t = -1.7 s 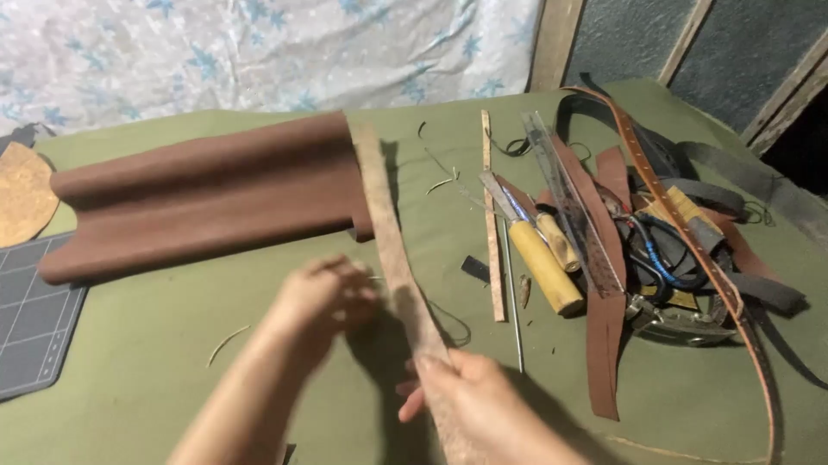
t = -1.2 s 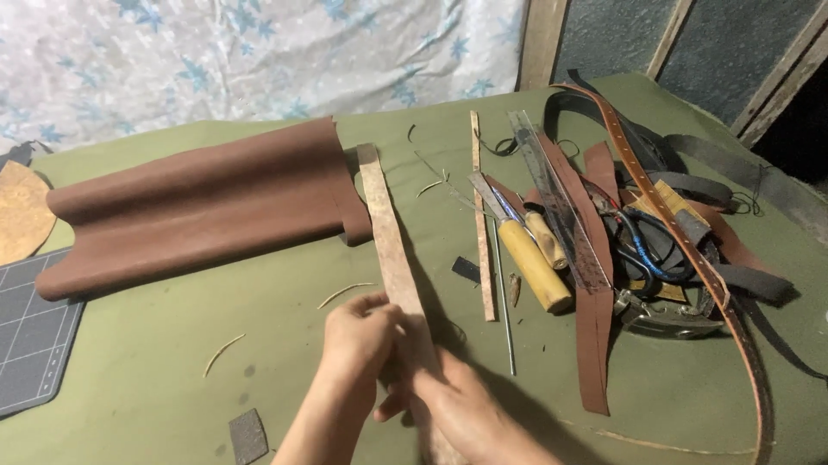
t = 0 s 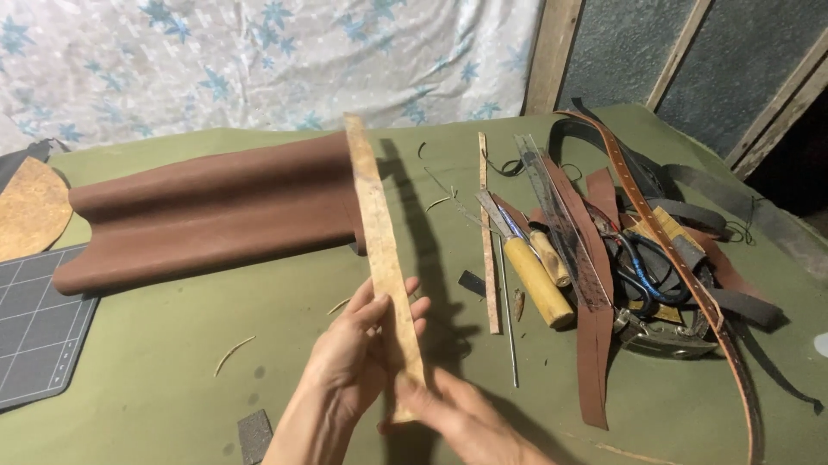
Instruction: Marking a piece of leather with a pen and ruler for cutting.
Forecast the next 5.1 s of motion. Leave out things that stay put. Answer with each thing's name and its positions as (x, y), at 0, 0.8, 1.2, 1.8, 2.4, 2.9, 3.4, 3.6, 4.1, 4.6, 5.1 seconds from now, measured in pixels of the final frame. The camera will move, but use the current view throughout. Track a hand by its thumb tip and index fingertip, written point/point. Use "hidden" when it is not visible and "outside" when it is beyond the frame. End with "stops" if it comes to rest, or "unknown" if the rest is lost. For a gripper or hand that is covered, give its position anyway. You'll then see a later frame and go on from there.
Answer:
wide mottled tan leather strip: (386, 265) (403, 271) (398, 257) (404, 242) (404, 233) (400, 253) (391, 287) (393, 293) (437, 301) (451, 296) (446, 284)
left hand: (384, 300)/(398, 271) (403, 331)/(405, 299) (399, 308)/(401, 274) (402, 294)/(398, 282) (411, 303)/(407, 284) (409, 311)/(412, 291) (392, 334)/(402, 320) (384, 333)/(392, 333) (395, 346)/(413, 335) (403, 381)/(407, 342) (405, 382)/(409, 344)
right hand: (401, 370)/(395, 357) (403, 382)/(383, 375) (416, 375)/(408, 409) (429, 338)/(410, 347) (433, 320)/(412, 336) (405, 339)/(383, 351) (380, 394)/(388, 433) (414, 331)/(377, 344) (430, 332)/(418, 324) (453, 339)/(445, 348) (451, 341)/(443, 356)

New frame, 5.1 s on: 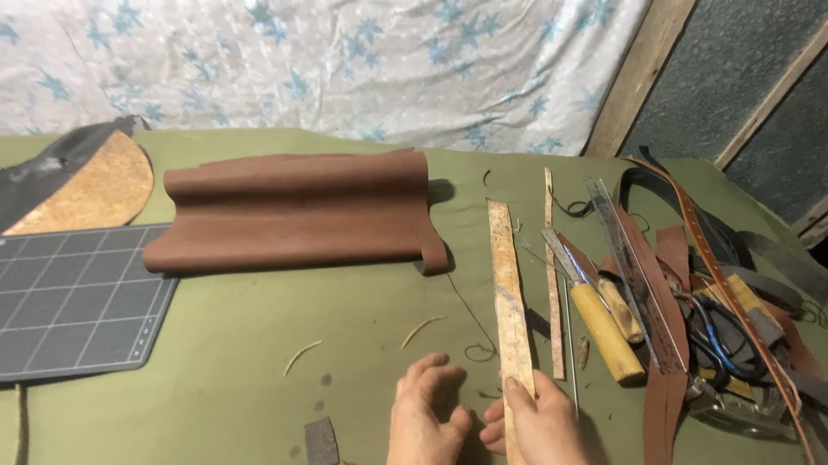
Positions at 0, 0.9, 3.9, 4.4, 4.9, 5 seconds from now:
wide mottled tan leather strip: (511, 323) (495, 307) (677, 285) stops
left hand: (457, 414)/(463, 375) (482, 393)/(473, 378) unknown
right hand: (512, 382)/(500, 395) (511, 385)/(504, 379) (673, 314)/(697, 287) (517, 324)/(522, 294) (459, 389)/(471, 365) (456, 388)/(470, 365)

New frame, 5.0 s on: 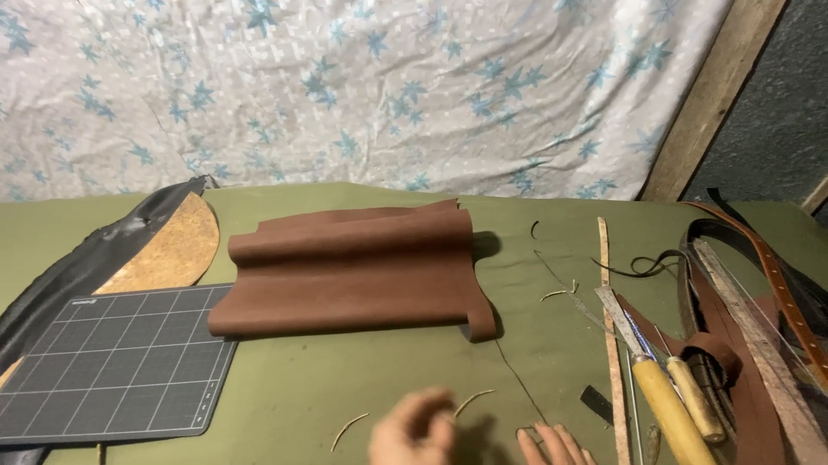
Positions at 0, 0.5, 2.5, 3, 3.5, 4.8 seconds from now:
black leather piece with grey underside: (75, 269) (75, 269) (75, 269) (20, 212) outside (280, 409)
left hand: (441, 418)/(448, 393) (382, 347)/(374, 334) unknown
right hand: (505, 456)/(519, 429) (510, 457)/(523, 433) (538, 460)/(530, 425) outside/(530, 424) outside/(516, 416) outside/(466, 461)

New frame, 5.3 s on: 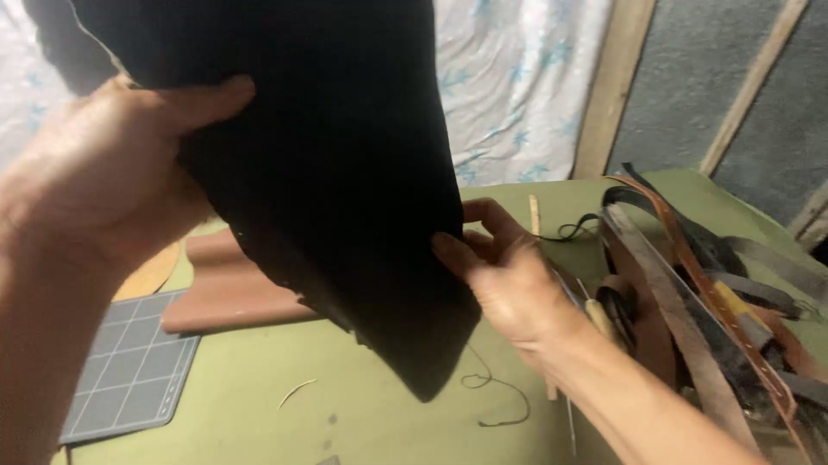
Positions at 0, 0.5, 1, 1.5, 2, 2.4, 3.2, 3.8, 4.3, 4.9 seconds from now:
black leather piece with grey underside: (323, 142) (398, 335) (400, 328) (410, 335) (402, 309) (403, 321) (374, 338) (353, 359) (248, 160) (327, 291)
left hand: (250, 104)/(250, 53) (373, 385)/(376, 379) (378, 412)/(369, 405) (393, 355)/(352, 298) (446, 355)/(405, 306) (465, 357)/(407, 300) (357, 309)/(361, 296) (378, 304)/(401, 299) unknown
right hand: (436, 246)/(443, 232) (476, 440)/(496, 432) (486, 440)/(518, 460) (494, 442)/(501, 426) (485, 444)/(493, 430) (471, 444)/(483, 403) (460, 456)/(458, 423) (486, 378)/(490, 281) (456, 232)/(467, 155) (510, 184)/(506, 169)

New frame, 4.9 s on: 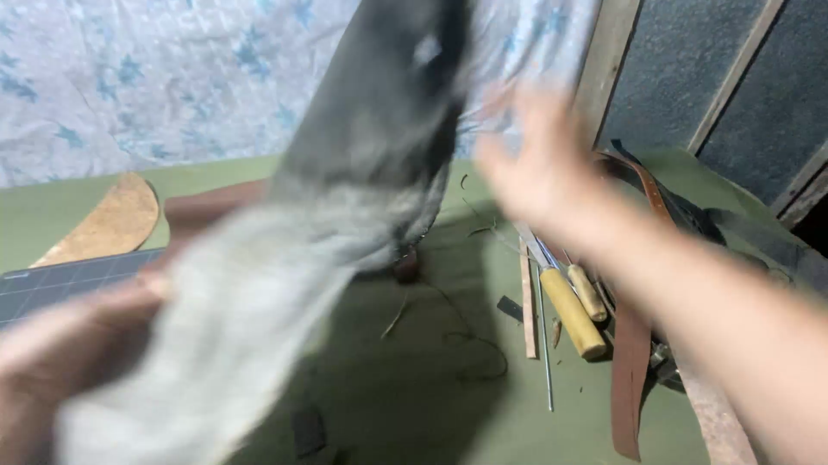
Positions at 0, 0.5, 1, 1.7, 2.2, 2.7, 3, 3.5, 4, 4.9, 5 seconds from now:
black leather piece with grey underside: (304, 252) (428, 300) (445, 288) (445, 288) (445, 288) (445, 288) (445, 288) (450, 290) (450, 292) (415, 297) (420, 297)
large reddish-brown leather sheet: (213, 213) (213, 213) (213, 213) (291, 193) (222, 241) (146, 292) (134, 290) stops
clear plastic ruler: (674, 282) (674, 282) (674, 282) (674, 282) (674, 282) (674, 282) (674, 282) (674, 282) (673, 279) (452, 321) (415, 343)
left hand: (175, 294)/(202, 307) (390, 355)/(396, 354) (300, 258)/(298, 290) (263, 200)/(261, 189) unknown
right hand: (487, 139)/(484, 123) (474, 366)/(501, 319) (434, 411)/(452, 349) (436, 417)/(452, 346) (435, 408)/(452, 346) (438, 412)/(451, 348) (431, 406)/(447, 346) (680, 330)/(692, 306) (683, 322)/(705, 310) (459, 336)/(460, 336) (423, 379)/(421, 377)

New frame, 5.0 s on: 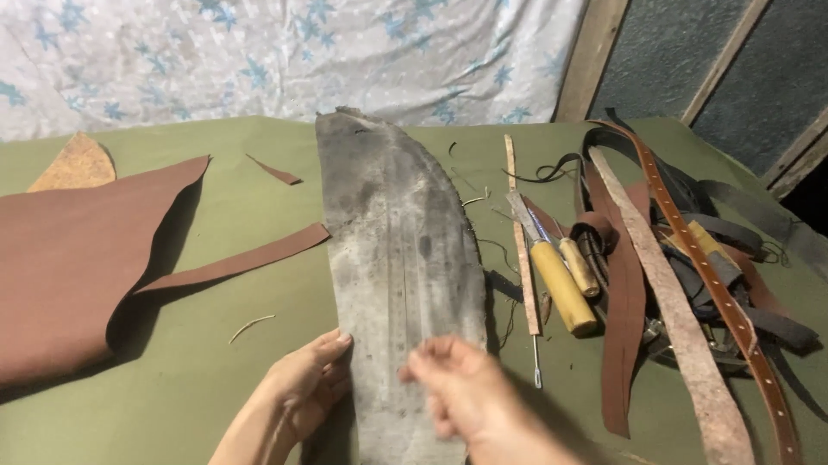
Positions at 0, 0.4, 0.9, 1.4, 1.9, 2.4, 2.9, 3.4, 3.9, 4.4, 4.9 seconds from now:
black leather piece with grey underside: (408, 274) (411, 274) (413, 275) (438, 270) stops
clear plastic ruler: (404, 323) (370, 339) (364, 340) (400, 330) (398, 330) (397, 331) (398, 331) stops
left hand: (348, 339)/(360, 330) (349, 349)/(368, 334) (347, 352)/(368, 338) (381, 342)/(389, 327) (392, 332)/(378, 338) (393, 335)/(377, 335) (394, 330)/(381, 331) (394, 330)/(378, 315) (386, 338)/(391, 311) (384, 336)/(381, 301) (390, 338)/(383, 301)
right hand: (412, 361)/(410, 359) (390, 407)/(393, 410) (393, 408)/(390, 358) (436, 396)/(431, 351) (430, 399)/(428, 353) (426, 406)/(430, 356) (427, 400)/(425, 354) (418, 404)/(428, 353) (406, 411)/(429, 355) (407, 413)/(429, 357) (419, 412)/(430, 357)

